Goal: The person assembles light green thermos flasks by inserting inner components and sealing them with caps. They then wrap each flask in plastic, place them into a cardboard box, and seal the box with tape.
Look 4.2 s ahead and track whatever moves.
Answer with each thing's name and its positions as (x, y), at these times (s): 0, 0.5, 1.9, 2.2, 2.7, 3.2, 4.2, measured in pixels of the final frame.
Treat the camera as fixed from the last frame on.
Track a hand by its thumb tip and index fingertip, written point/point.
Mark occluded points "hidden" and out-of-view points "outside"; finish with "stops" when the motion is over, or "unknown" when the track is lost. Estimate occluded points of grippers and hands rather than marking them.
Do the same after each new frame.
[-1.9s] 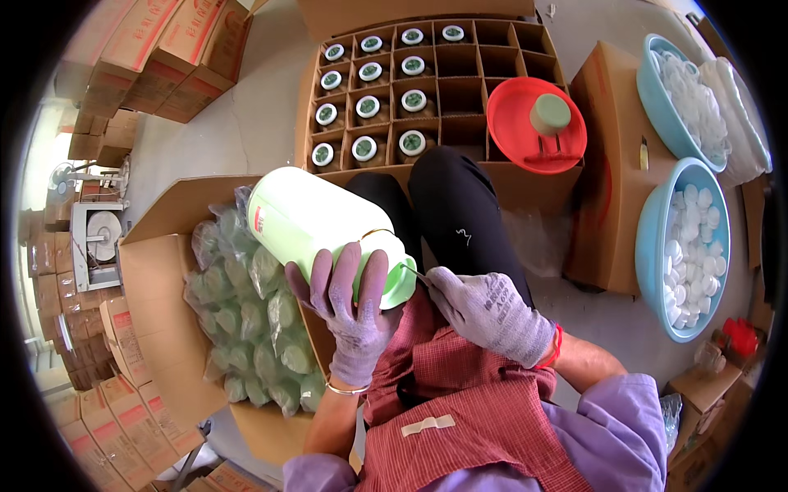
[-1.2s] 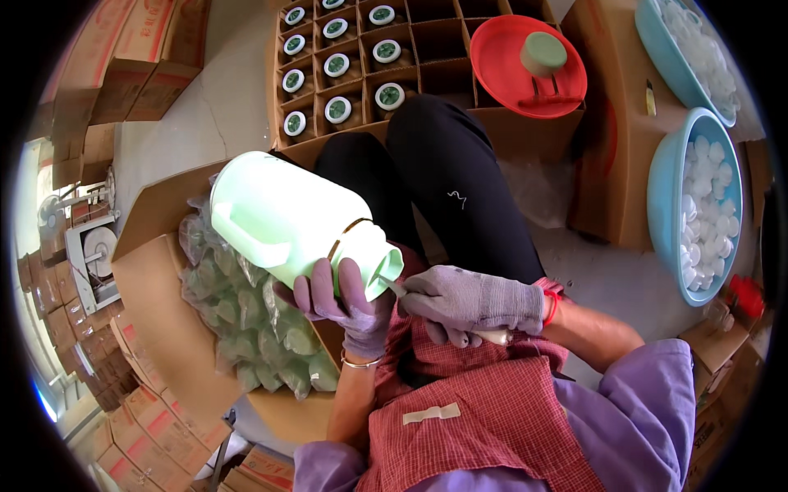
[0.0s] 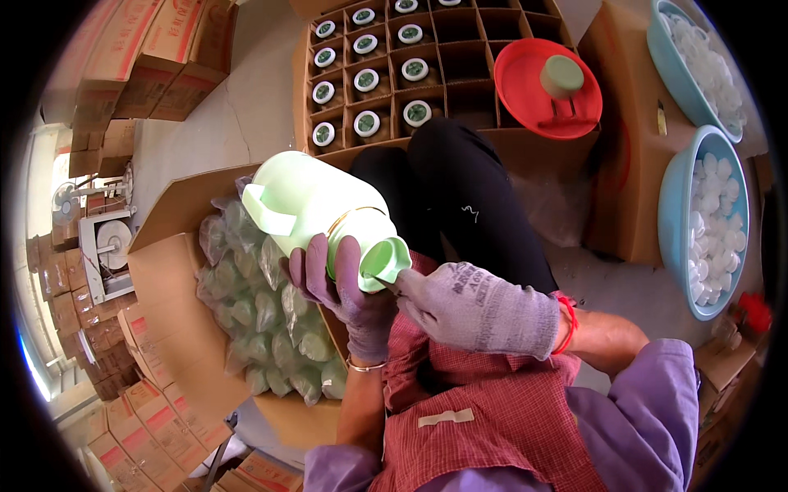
light green thermos flask body: (323, 215) (310, 213) (265, 204) (413, 230) (436, 299) (408, 323) (389, 305)
small knife with pale wooden handle: (389, 285) (376, 268) (519, 86) (535, 83) stops
green thermos base with black center: hidden hidden hidden (387, 120) (406, 239) (375, 233) (427, 87)
left hand: (388, 244)/(344, 240) (382, 236)/(326, 227) (230, 301)/(194, 274) (333, 285)/(345, 261) (301, 257)/(321, 223) (372, 293)/(365, 200) (373, 249)/(356, 188)
right hand: (406, 302)/(413, 289) (397, 296)/(407, 289) (515, 91)/(519, 75) (431, 187)/(424, 135) (441, 251)/(430, 224) (391, 266)/(369, 190) (437, 81)/(436, 64)

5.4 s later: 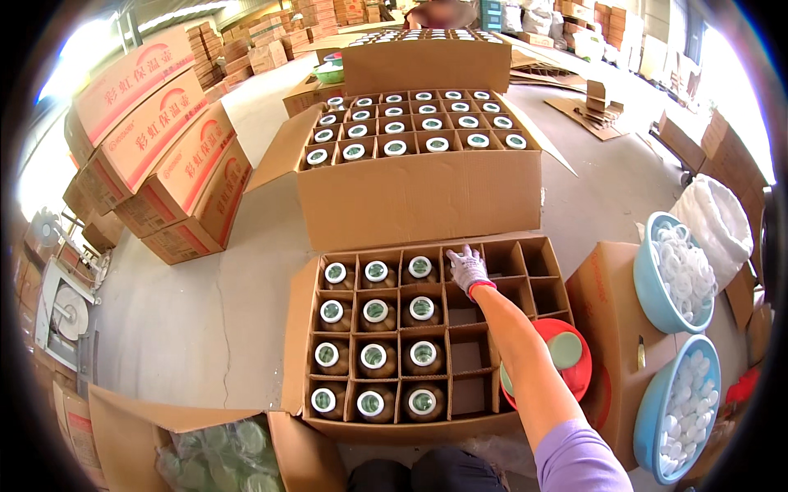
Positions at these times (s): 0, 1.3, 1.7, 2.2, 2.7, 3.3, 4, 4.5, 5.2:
green thermos base with black center: (508, 379) (508, 379) (508, 379) (508, 379) (508, 379) (508, 379) (480, 383) outside outside
silver glass thermos liner: (465, 267) outside outside outside outside outside outside outside hidden
left hand: outside (315, 464)/(373, 430) (303, 474)/(347, 444) outside outside outside outside/(403, 467) outside outside
right hand: (451, 270)/(449, 252) outside/(450, 469) outside outside outside outside (496, 409)/(503, 381) (457, 471)/(449, 465) outside

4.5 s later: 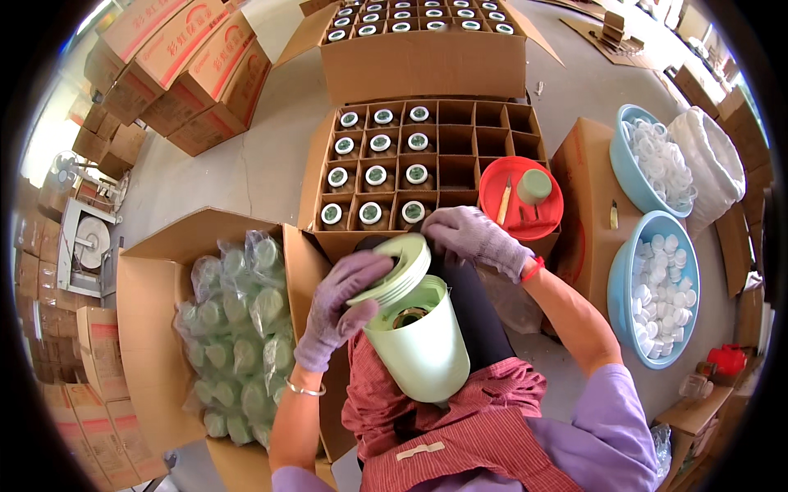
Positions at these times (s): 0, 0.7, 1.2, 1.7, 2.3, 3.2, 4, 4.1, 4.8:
light green thermos flask body: (416, 344) (429, 354) (457, 381) (473, 352) (442, 283) (422, 308) (355, 308) (355, 308) (370, 311)
green thermos base with black center: (394, 271) (424, 311) (475, 383) (518, 318) (514, 272) (474, 260) (393, 285) (390, 288) (424, 301)
red-handled two-prong tool: (532, 223) (532, 223) (532, 223) (532, 223) (532, 223) (532, 223) (518, 209) (498, 219) (441, 278)
left hand: (388, 315)/(391, 266) (385, 310)/(400, 291) (436, 330)/(448, 329) (426, 364)/(430, 342) (405, 297)/(412, 270) (371, 280)/(379, 271) (307, 286)/(309, 279) (315, 284)/(318, 275) (328, 279)/(334, 279)
right hand: (431, 232)/(427, 236) (411, 314)/(382, 286) (474, 406)/(434, 362) (491, 307)/(481, 287) (496, 224)/(473, 219) (482, 279)/(454, 228) (514, 220)/(515, 218) (493, 233)/(491, 228) (433, 296)/(438, 297)

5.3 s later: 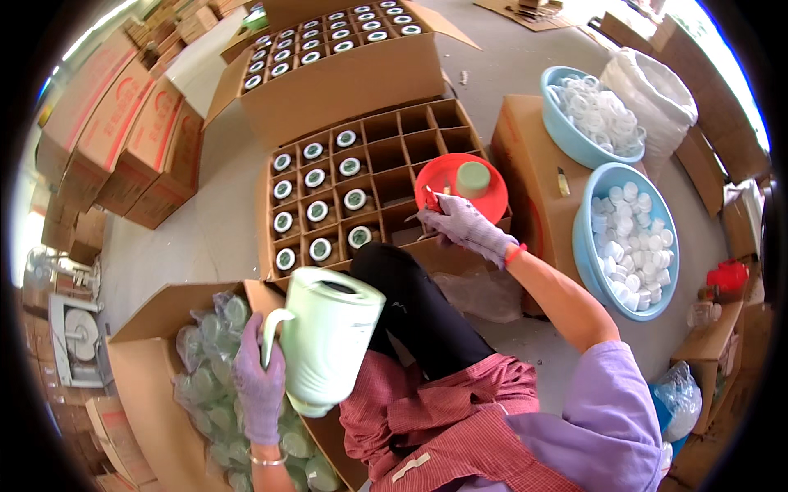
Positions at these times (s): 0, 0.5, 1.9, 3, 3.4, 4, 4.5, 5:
light green thermos flask body: (327, 339) (317, 349) (312, 285) (362, 366) (388, 384) stops
green thermos base with black center: (337, 288) (272, 296) (230, 301) hidden hidden hidden hidden hidden
red-handled two-prong tool: (430, 202) (485, 211) stops
light green cup cap: (472, 178) (472, 178) (472, 178) (360, 276) (343, 332) stops
clear plastic bag: (478, 295) (478, 295) (478, 295) (478, 295) (478, 295) (376, 199) (304, 160) (316, 216)
left hand: (276, 344)/(264, 317) (278, 363)/(284, 350) (317, 344)/(308, 322) (325, 363)/(316, 345) (306, 414)/(311, 400) (294, 231)/(293, 214) (298, 229)/(295, 210) (292, 230)/(287, 221)
right hand: (425, 222)/(432, 224) (564, 191)/(569, 191) (384, 289)/(387, 219) (345, 255)/(345, 273) (434, 255)/(439, 250) (405, 190)/(392, 189) (363, 183)/(338, 173) (347, 195)/(340, 192)

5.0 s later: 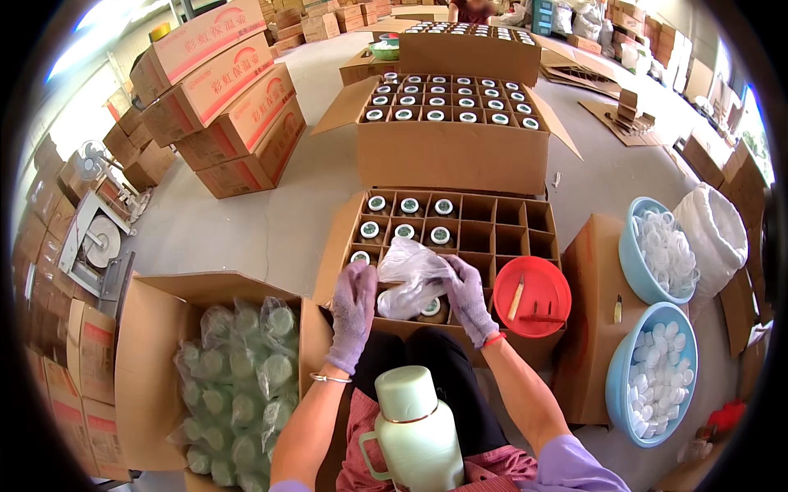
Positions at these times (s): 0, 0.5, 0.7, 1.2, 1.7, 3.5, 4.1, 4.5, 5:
light green thermos flask body: (419, 445) (419, 445) (419, 445) (429, 444) (362, 459) hidden hidden hidden hidden
light green cup cap: (405, 392) (405, 392) (405, 392) (419, 400) (310, 438) hidden hidden hidden hidden
clear plastic bag: (410, 278) (370, 292) (376, 346) (423, 436) (331, 463) hidden hidden hidden hidden
large cardboard box of wrapped flasks: (228, 387) (228, 387) (228, 387) (228, 387) (228, 387) (240, 440) (232, 436) (242, 413) (236, 413)
left hand: (380, 281)/(376, 270) (319, 308)/(322, 290) (362, 377)/(366, 358) outside/(385, 484) (350, 482)/(354, 464) outside (149, 467)/(142, 465) (188, 421)/(186, 417) (154, 424)/(149, 431)
right hand: (436, 266)/(430, 261) (441, 286)/(435, 277) (460, 330)/(458, 313) (484, 484)/(485, 476) (455, 484)/(457, 476) (295, 377)/(283, 367) (301, 367)/(293, 353) (301, 370)/(293, 361) (295, 367)/(290, 362)

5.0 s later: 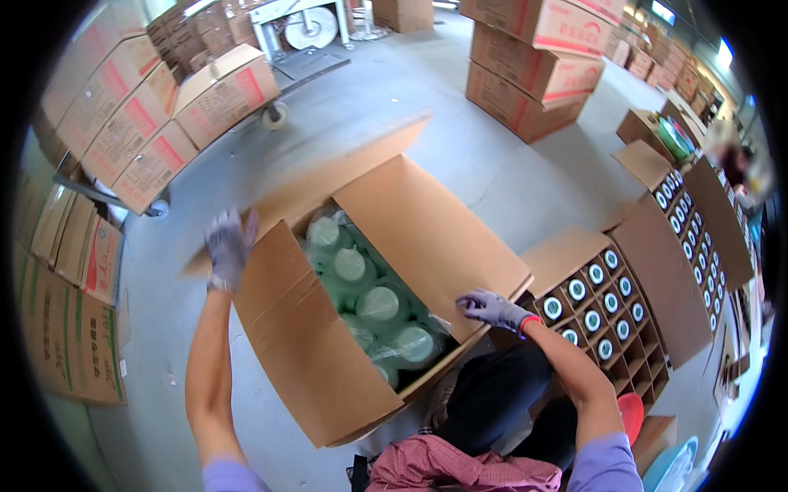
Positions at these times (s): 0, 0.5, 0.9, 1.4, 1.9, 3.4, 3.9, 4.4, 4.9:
large cardboard box of wrapped flasks: (363, 295) (384, 304) (381, 280) (366, 252) (355, 222) (339, 226) (334, 224) (347, 203) (401, 99)
left hand: (254, 223)/(238, 222) (338, 302)/(322, 280) (315, 266)/(306, 245) (291, 217)/(278, 201) (295, 196)/(285, 216) (252, 298)/(228, 285) (281, 244)/(266, 224) (285, 254)/(282, 240) (421, 109)/(415, 118)
right hand: (465, 314)/(459, 303) (491, 328)/(477, 334) (465, 295)/(448, 297) (480, 283)/(485, 280) (448, 234)/(468, 190) (424, 229)/(425, 199) (406, 255)/(412, 225) (476, 290)/(486, 282) (580, 18)/(588, 7)

